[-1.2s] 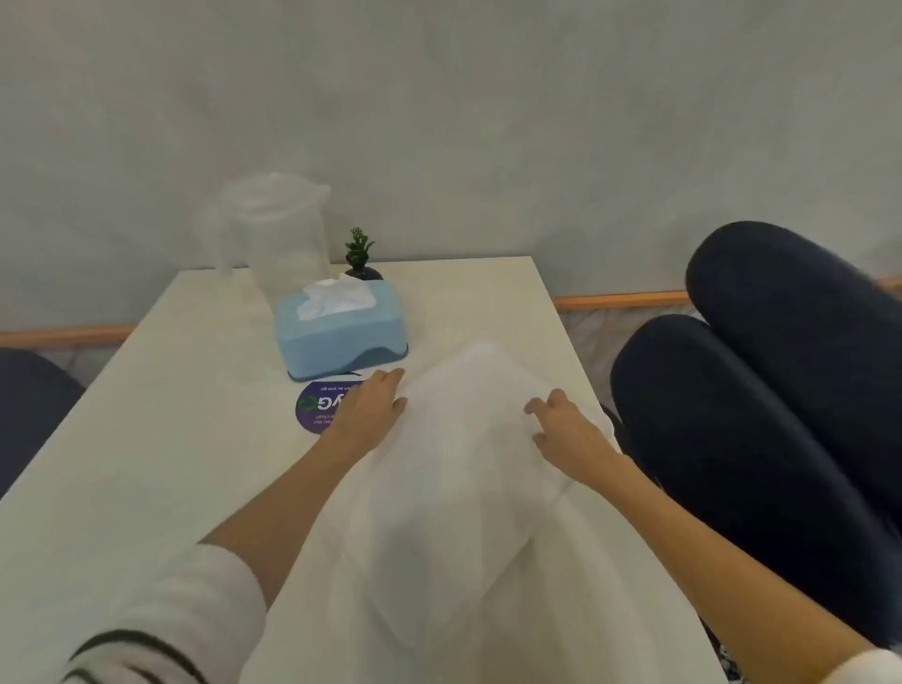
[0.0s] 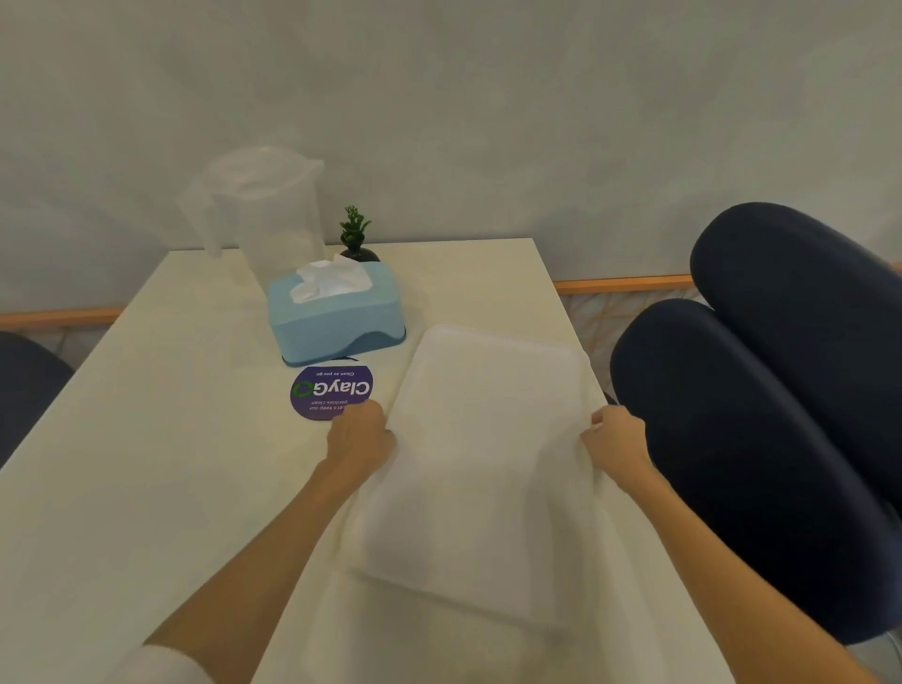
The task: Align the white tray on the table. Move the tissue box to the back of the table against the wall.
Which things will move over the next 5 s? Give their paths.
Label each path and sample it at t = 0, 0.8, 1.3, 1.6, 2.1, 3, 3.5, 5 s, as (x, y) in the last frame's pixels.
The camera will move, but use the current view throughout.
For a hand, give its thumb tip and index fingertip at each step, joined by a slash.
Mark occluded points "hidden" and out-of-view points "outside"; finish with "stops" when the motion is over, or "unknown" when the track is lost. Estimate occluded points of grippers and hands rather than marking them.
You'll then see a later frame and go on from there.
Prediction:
white plastic tray: (482, 460) (514, 425) stops
light blue tissue box: (337, 310) (337, 310) (337, 310) (337, 310) (338, 308) (354, 274) (469, 247) (479, 247)
left hand: (379, 431)/(375, 428) (418, 425)/(410, 419) (419, 426)/(412, 420) (392, 398)/(385, 384) (274, 303)/(265, 320) (299, 266)/(300, 275) (425, 233)/(418, 243) (444, 227)/(433, 251)
right hand: (596, 439)/(592, 440) (599, 386)/(596, 392) (599, 384)/(603, 380) (560, 343)/(564, 320) (402, 291)/(416, 280) (395, 257)/(404, 255) (504, 235)/(506, 233) (515, 230)/(520, 239)

